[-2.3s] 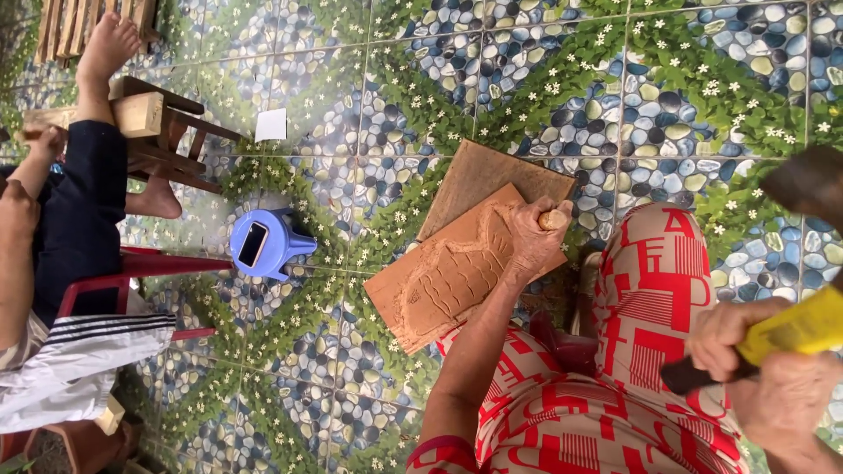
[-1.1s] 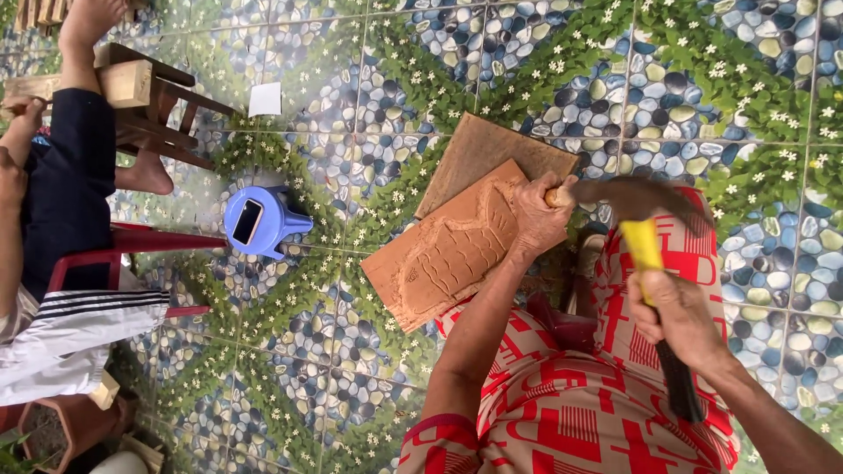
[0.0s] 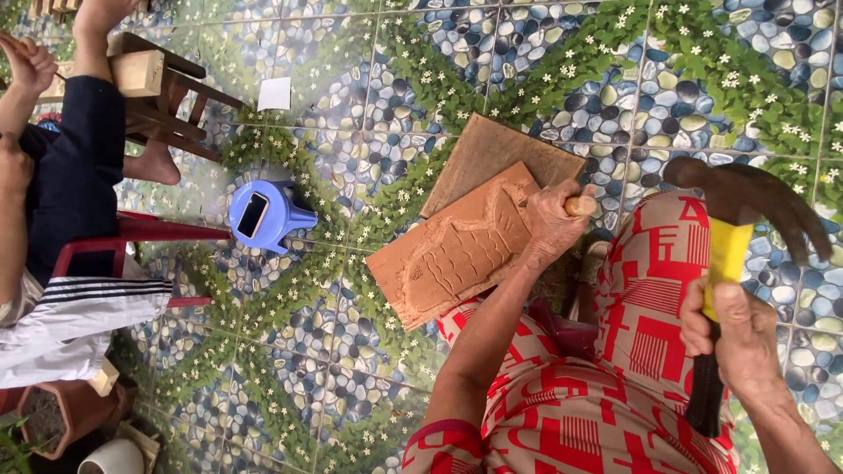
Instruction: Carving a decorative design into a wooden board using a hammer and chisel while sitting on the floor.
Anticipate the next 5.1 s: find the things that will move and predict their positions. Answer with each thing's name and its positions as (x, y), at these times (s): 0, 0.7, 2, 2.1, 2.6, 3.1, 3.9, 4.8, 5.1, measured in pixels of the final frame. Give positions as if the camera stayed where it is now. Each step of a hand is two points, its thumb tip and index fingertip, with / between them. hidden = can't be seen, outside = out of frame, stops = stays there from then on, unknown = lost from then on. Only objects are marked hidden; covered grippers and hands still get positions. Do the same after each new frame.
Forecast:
yellow-handled claw hammer: (727, 263) (688, 274) (676, 272) (675, 270) (677, 271) (678, 271) (706, 250) (697, 253) (656, 253)
wooden-handled chisel: (576, 205) (483, 177) (503, 164) (495, 145) (489, 153) (501, 159) (605, 194) (589, 189) (585, 185)
left hand: (592, 188)/(574, 209) (509, 163)/(506, 164) (528, 163)/(505, 170) (520, 146)/(507, 158) (511, 146)/(493, 170) (526, 155)/(514, 169) (624, 177)/(599, 189) (601, 168)/(587, 189) (602, 170)/(587, 177)
right hand: (727, 292)/(690, 313) (689, 292)/(674, 316) (660, 300)/(655, 311) (660, 300)/(655, 313) (660, 300)/(660, 317) (660, 299)/(660, 315) (677, 278)/(673, 295) (709, 286)/(668, 303) (667, 280)/(641, 303)

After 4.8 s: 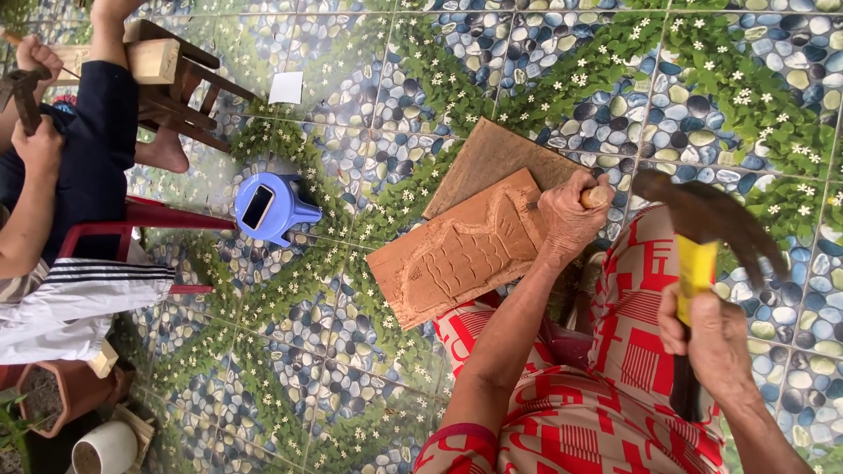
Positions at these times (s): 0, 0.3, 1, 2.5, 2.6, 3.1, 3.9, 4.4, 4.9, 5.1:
yellow-handled claw hammer: (697, 267) (656, 266) (709, 270) (638, 265) (654, 269) (663, 270) (660, 274) (640, 267) (645, 266) (768, 311)
wooden-handled chisel: (593, 198) (589, 194) (585, 201) (576, 201) (576, 202) (577, 204) (575, 203) (568, 200) (576, 206) (571, 202)
left hand: (606, 177)/(590, 198) (607, 179)/(591, 185) (598, 180)/(582, 202) (592, 185)/(579, 197) (595, 184)/(577, 200) (598, 184)/(575, 205) (597, 186)/(574, 205) (585, 181)/(568, 201) (586, 191)/(578, 200) (584, 180)/(568, 204)
right hand: (707, 301)/(665, 316) (666, 293)/(639, 314) (696, 302)/(661, 315) (654, 294)/(628, 312) (661, 293)/(632, 312) (663, 296)/(636, 313) (659, 300)/(641, 320) (643, 295)/(625, 319) (650, 294)/(634, 319) (737, 320)/(698, 349)

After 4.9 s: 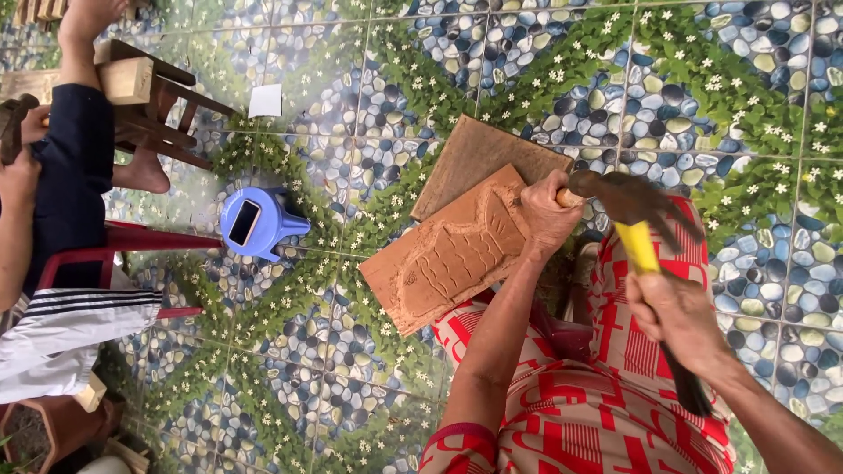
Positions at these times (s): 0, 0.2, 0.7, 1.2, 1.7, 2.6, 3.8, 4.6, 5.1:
yellow-handled claw hammer: (639, 252) (764, 284) (795, 288) (805, 283) (682, 250) (694, 250) (646, 248) (611, 250) (621, 246)
wooden-handled chisel: (566, 198) (561, 194) (557, 193) (556, 187) (574, 193) (570, 191) (554, 192) (546, 191) (560, 191)
left hand: (574, 182)/(568, 192) (572, 171)/(558, 196) (568, 171)/(552, 198) (565, 170)/(549, 194) (581, 179)/(577, 186) (580, 173)/(569, 191) (568, 171)/(552, 193) (565, 173)/(551, 192) (557, 177)/(552, 193)
right hand: (646, 278)/(633, 304) (735, 296)/(699, 328) (765, 301)/(710, 330) (760, 300)/(716, 323) (689, 281)/(656, 305) (698, 283)/(663, 303) (658, 277)/(631, 303) (634, 280)/(612, 302) (634, 274)/(617, 300)

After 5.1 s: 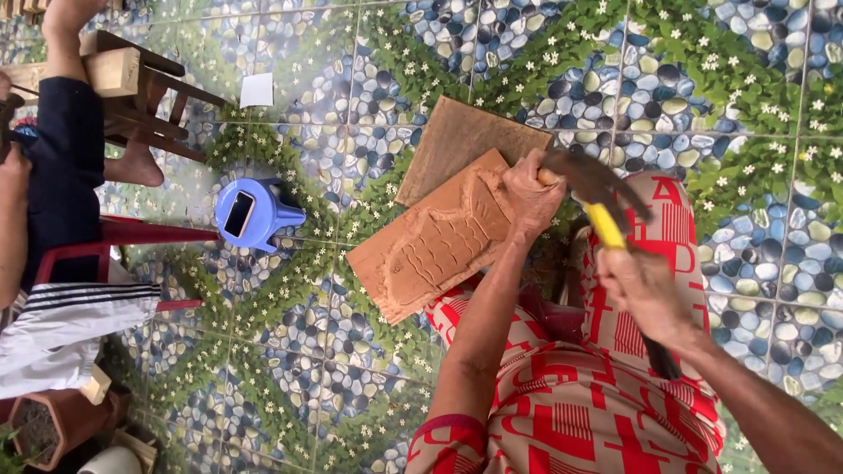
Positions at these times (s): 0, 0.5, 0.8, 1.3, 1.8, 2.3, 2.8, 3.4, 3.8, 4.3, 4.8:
yellow-handled claw hammer: (607, 230) (621, 240) (755, 262) (684, 232) (714, 241) (641, 230) (604, 219) (665, 210) (616, 215) (617, 227) (643, 212)
wooden-handled chisel: (547, 176) (545, 177) (547, 177) (551, 178) (543, 174) (548, 178) (530, 175) (522, 171) (525, 171) (529, 177) (523, 171)
left hand: (544, 163)/(539, 179) (557, 160)/(549, 173) (558, 160)/(542, 179) (562, 163)/(552, 176) (555, 159)/(542, 176) (556, 163)/(547, 180) (542, 157)/(527, 181) (535, 155)/(515, 182) stops
right hand: (620, 257)/(603, 284) (636, 262)/(609, 289) (714, 285)/(670, 301) (689, 263)/(655, 287) (684, 269)/(649, 296) (653, 260)/(627, 283) (620, 248)/(610, 277) (661, 248)/(635, 274) (620, 249)/(608, 273) (632, 261)/(606, 283) (648, 252)/(625, 273)

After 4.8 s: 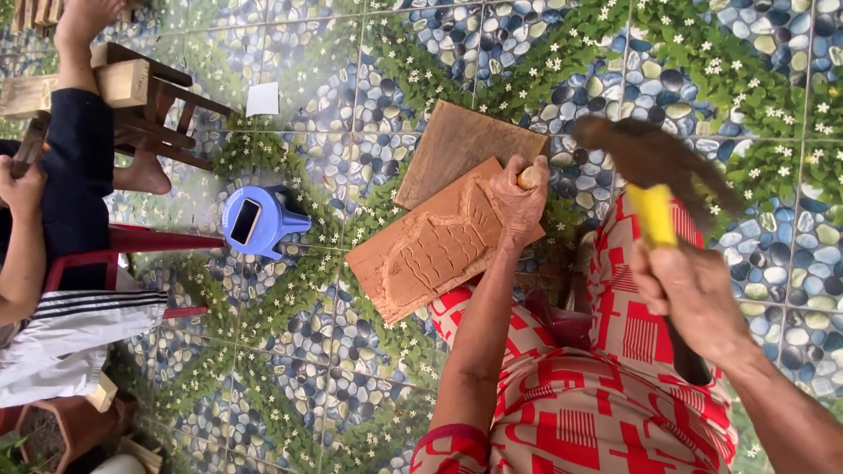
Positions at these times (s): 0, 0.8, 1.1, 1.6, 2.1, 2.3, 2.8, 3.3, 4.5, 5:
yellow-handled claw hammer: (653, 217) (587, 217) (688, 208) (609, 208) (591, 181) (585, 211) (563, 200) (556, 213) (584, 229) (611, 209)
wooden-handled chisel: (531, 178) (522, 179) (522, 181) (388, 213) (357, 306) (357, 309) (358, 320) (358, 322) (343, 261) (348, 225)
wooden board with fish carving: (443, 240) (443, 240) (443, 240) (443, 240) (442, 245) (441, 247) (438, 250) (438, 249) (443, 217) (442, 212)
left hand: (542, 162)/(528, 187) (533, 158)/(518, 185) (533, 160)/(516, 189) (402, 200)/(394, 201) (377, 294)/(369, 302) (376, 297)/(366, 306) (376, 300)/(366, 293) (376, 309)/(367, 301) (367, 253)/(361, 250) (366, 228)/(360, 231)
right hand: (659, 256)/(637, 279) (610, 251)/(605, 274) (685, 237)/(654, 263) (587, 238)/(588, 241) (569, 184)/(565, 193) (573, 206)/(567, 211) (560, 195)/(560, 209) (541, 225)/(545, 228) (572, 244)/(574, 246) (616, 257)/(627, 214)

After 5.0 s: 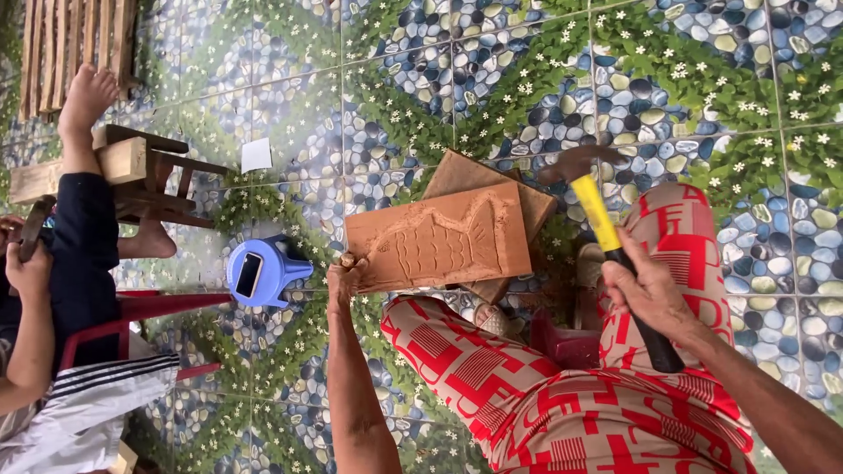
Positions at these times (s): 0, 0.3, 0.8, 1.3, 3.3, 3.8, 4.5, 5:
yellow-handled claw hammer: (599, 221) (548, 233) (578, 244) (614, 246) (633, 287) (633, 283) (706, 288) (661, 280)
wooden-handled chisel: (348, 261) (357, 252) (395, 202) (500, 211) (557, 234) (558, 234) (556, 229) (555, 227)
wooden board with fish carving: (439, 238) (449, 237) (460, 238) stops
left hand: (366, 262)/(360, 266) (375, 254)/(368, 252) (409, 191)/(408, 188) (530, 191)/(524, 215) (575, 211)/(562, 233) (574, 216)/(561, 235) (568, 210)/(555, 232) (570, 208)/(557, 228)
right hand: (610, 268)/(615, 224) (566, 277)/(565, 241) (594, 289)/(595, 257) (618, 292)/(623, 259) (669, 301)/(649, 310) (656, 311)/(631, 312) (696, 308)/(669, 328) (686, 292)/(652, 314)

